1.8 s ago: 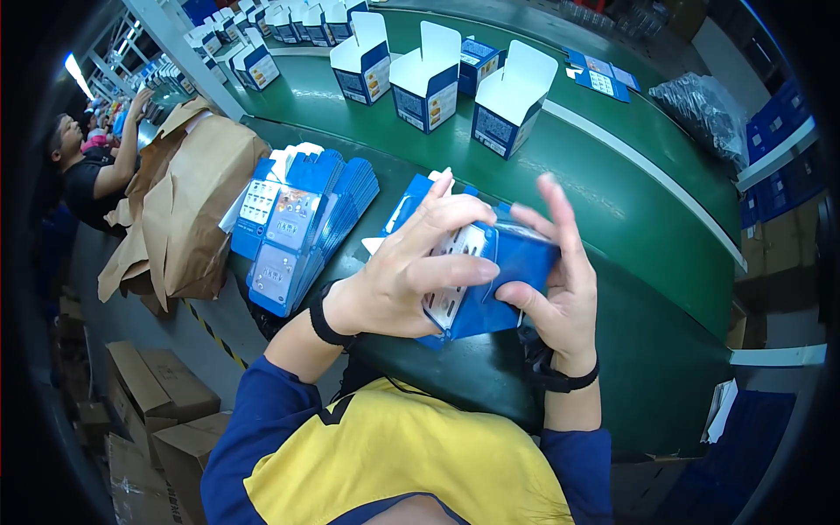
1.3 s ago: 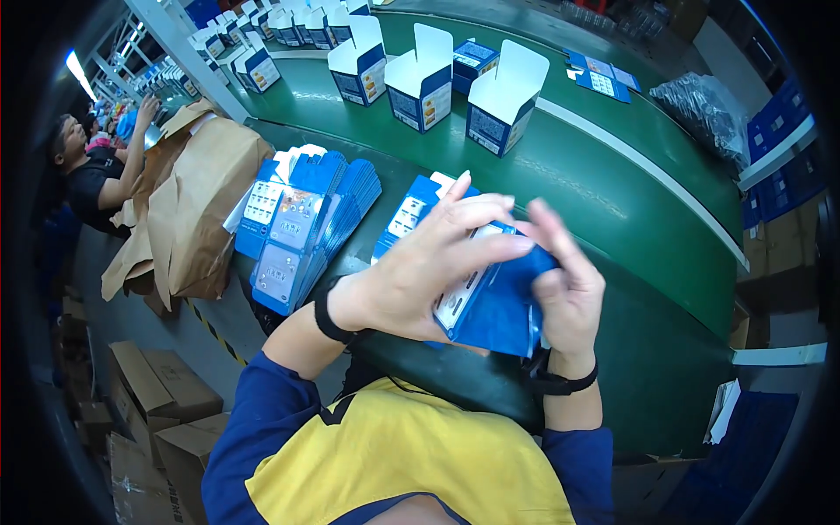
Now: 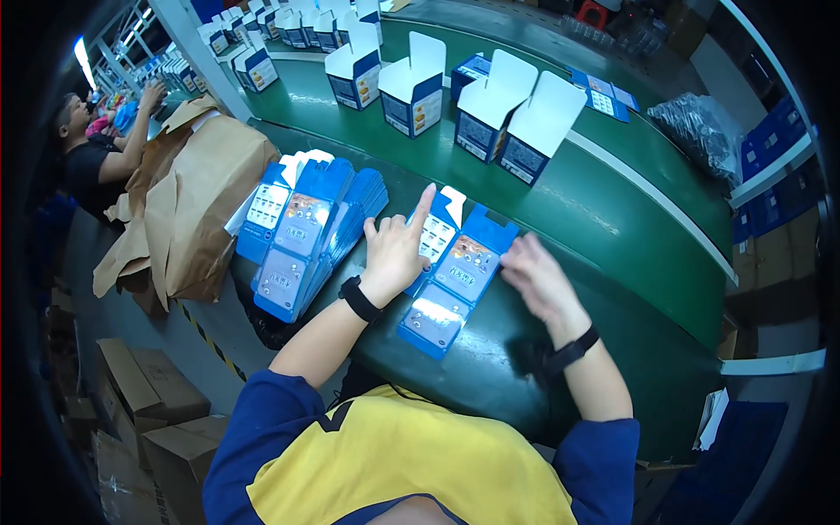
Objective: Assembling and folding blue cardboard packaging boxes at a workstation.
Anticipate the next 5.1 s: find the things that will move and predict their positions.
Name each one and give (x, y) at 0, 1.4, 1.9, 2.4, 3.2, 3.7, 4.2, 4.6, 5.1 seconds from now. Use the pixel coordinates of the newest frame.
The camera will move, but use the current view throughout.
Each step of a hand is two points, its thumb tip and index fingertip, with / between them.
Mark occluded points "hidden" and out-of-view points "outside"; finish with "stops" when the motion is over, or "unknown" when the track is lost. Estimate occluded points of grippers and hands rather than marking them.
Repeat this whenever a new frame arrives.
blue cardboard box: (453, 269) (558, 306) (538, 294) (554, 303) (528, 297) (542, 309) (593, 306) (568, 134) (528, 124)
blue cardboard box: hidden (442, 233) (442, 233) (442, 233) (442, 233) (442, 233) (442, 233) (442, 233) (462, 270)
left hand: (423, 264)/(431, 191) (502, 412)/(542, 283) (476, 294)/(503, 243) (496, 323)/(513, 294) (485, 317)/(546, 272) (498, 333)/(555, 255) (502, 332)/(553, 316) (440, 255)/(452, 185) (443, 258)/(437, 192)
right hand: (501, 251)/(533, 224) (500, 340)/(621, 216) (501, 376)/(577, 234) (582, 313)/(602, 215) (509, 293)/(534, 239) (521, 299)/(543, 240) (625, 262)/(604, 200) (537, 171)/(591, 130) (532, 256)/(558, 238)

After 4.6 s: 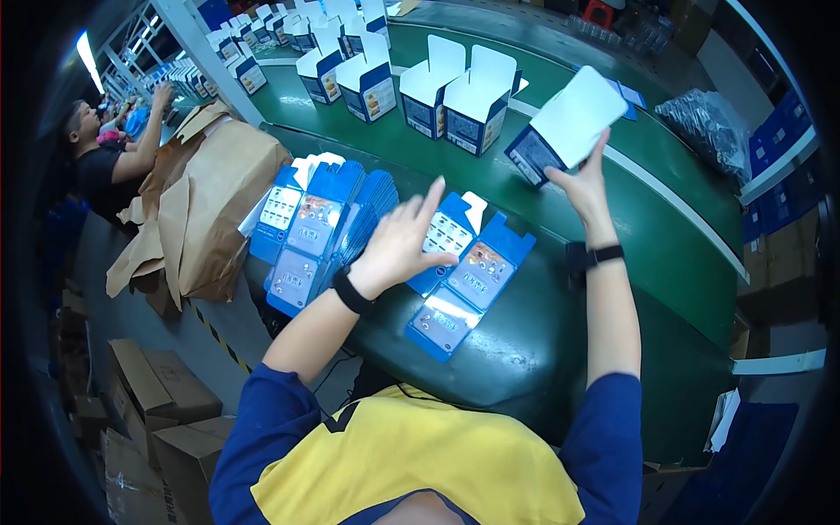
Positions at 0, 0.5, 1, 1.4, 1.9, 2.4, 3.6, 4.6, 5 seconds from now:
blue cardboard box: (562, 131) (521, 123) stops
blue cardboard box: (466, 269) (469, 270) (466, 249) (534, 254) (540, 269) (543, 281) (581, 306) (536, 124) (525, 119)
blue cardboard box: hidden hidden (459, 339) (459, 339) (459, 339) (459, 339) (459, 339) (483, 276) (493, 273)
left hand: (446, 255)/(456, 187) (450, 259)/(442, 194) (431, 218)/(435, 157) (493, 338)/(509, 264) (487, 286)/(505, 244) (503, 310)/(524, 276) (511, 346)/(567, 259) (450, 274)/(458, 204) (462, 259)/(449, 203)
right hand: (540, 171)/(592, 129) (537, 255)/(563, 237) (480, 305)/(502, 246) (517, 311)/(617, 194) (511, 318)/(571, 203) (534, 283)/(576, 206) (547, 287)/(555, 226) (528, 166)/(576, 121) (548, 265)/(575, 237)

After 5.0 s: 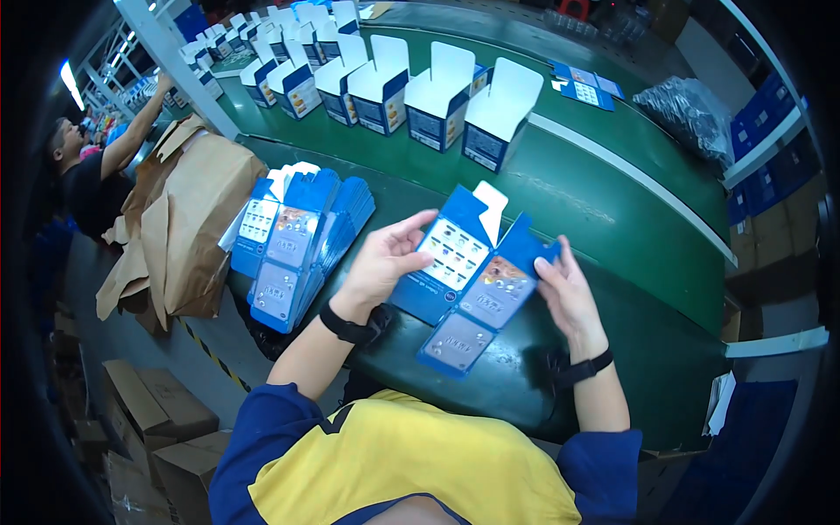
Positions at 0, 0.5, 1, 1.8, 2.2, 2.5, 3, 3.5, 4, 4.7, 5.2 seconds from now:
blue cardboard box: (475, 276) (471, 241) (501, 301) (517, 291) (507, 285) (496, 286) (535, 292) (520, 164) (467, 105) stops
blue cardboard box: (479, 79) (479, 79) (479, 79) (479, 79) (479, 79) (479, 79) (479, 79) (479, 79) (531, 79) (559, 82) (524, 127)
blue cardboard box: hidden (465, 356) (465, 356) (465, 356) (465, 356) (465, 356) (465, 356) (465, 356) (472, 286) (474, 275) (473, 272)
left hand: (442, 264)/(428, 206) (437, 249)/(436, 183) (472, 310)/(464, 208) (493, 327)/(518, 287) (494, 330)/(502, 265) (489, 326)/(530, 273) (515, 336)/(546, 248) (447, 244)/(470, 201) (443, 297)/(447, 221) (434, 283)/(427, 243) (429, 280)/(428, 251)
right hand: (531, 265)/(558, 235) (452, 317)/(528, 211) (485, 377)/(620, 208) (573, 278)/(602, 198) (510, 292)/(541, 225) (494, 287)/(518, 218) (601, 290)/(605, 200) (531, 209)/(565, 154) (528, 148)/(540, 108) (567, 110)/(564, 112) (546, 160)/(540, 153)

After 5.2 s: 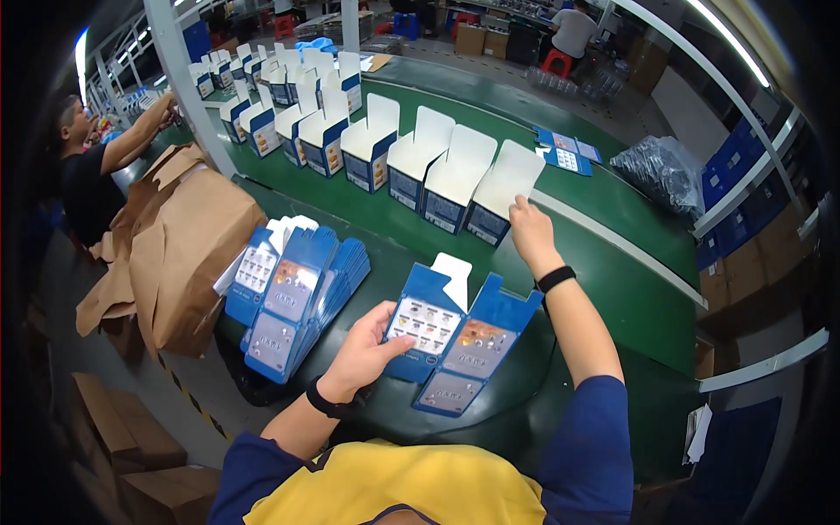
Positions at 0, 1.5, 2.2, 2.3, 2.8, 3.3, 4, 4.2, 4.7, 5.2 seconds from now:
blue cardboard box: (503, 197) (504, 222) (504, 222) (504, 222) hidden hidden hidden hidden hidden hidden
blue cardboard box: (457, 335) (501, 369) (524, 351) (530, 348) (511, 355) (497, 348) (518, 354) (522, 333) (480, 188) (443, 173)
left hand: (414, 340)/(413, 313) (462, 344)/(470, 273) (475, 358)/(491, 304) (485, 367)/(507, 331) (488, 382)/(504, 357) (488, 389)/(517, 328) (493, 391)/(537, 312) (485, 393)/(538, 388) (273, 297)/(244, 242) (283, 275)/(280, 240)
right hand: (520, 224)/(515, 217) (498, 427)/(543, 285) (524, 380)/(571, 280) (539, 347)/(581, 274) (514, 359)/(547, 303) (488, 350)/(509, 291) (549, 329)/(547, 272) (573, 309)/(543, 270) (472, 215)/(529, 172) (387, 308)/(397, 282)

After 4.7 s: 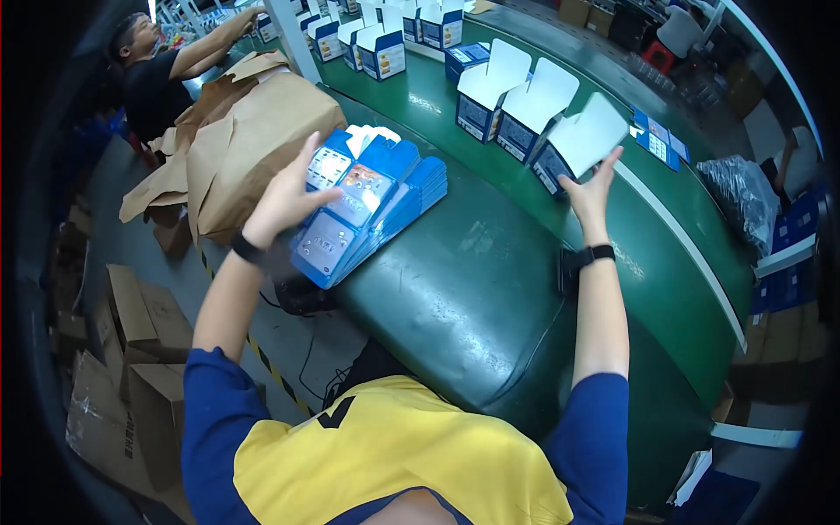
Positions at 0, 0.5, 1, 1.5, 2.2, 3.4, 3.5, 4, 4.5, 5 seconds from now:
blue cardboard box: (577, 147) (543, 123) stops
stack of flat blue box blanks: (365, 201) (372, 204) (442, 263) (509, 293) (514, 298) (434, 352) stops
thin white strap: hidden hidden hidden (428, 228) (404, 288) hidden hidden hidden hidden hidden
blue cardboard box: hidden hidden hidden hidden (523, 298) (520, 285) (541, 289) (503, 299) (555, 312) (559, 291)
left hand: (344, 198)/(326, 140) (357, 183)/(361, 150) (422, 245)/(411, 223) (488, 270)/(477, 214) (438, 221)/(443, 210) (492, 239)/(488, 193) (541, 245)/(531, 173) (528, 224)/(510, 168) (550, 270)/(554, 180) (552, 248)/(537, 208)
right hand: (563, 173)/(627, 147) (458, 238)/(473, 217) (468, 251)/(494, 228) (540, 284)/(591, 274) (574, 288)/(584, 271) (573, 315)/(606, 287) (568, 354)/(623, 329) (578, 269)/(618, 257) (509, 367)/(542, 328) (535, 324)/(584, 279)

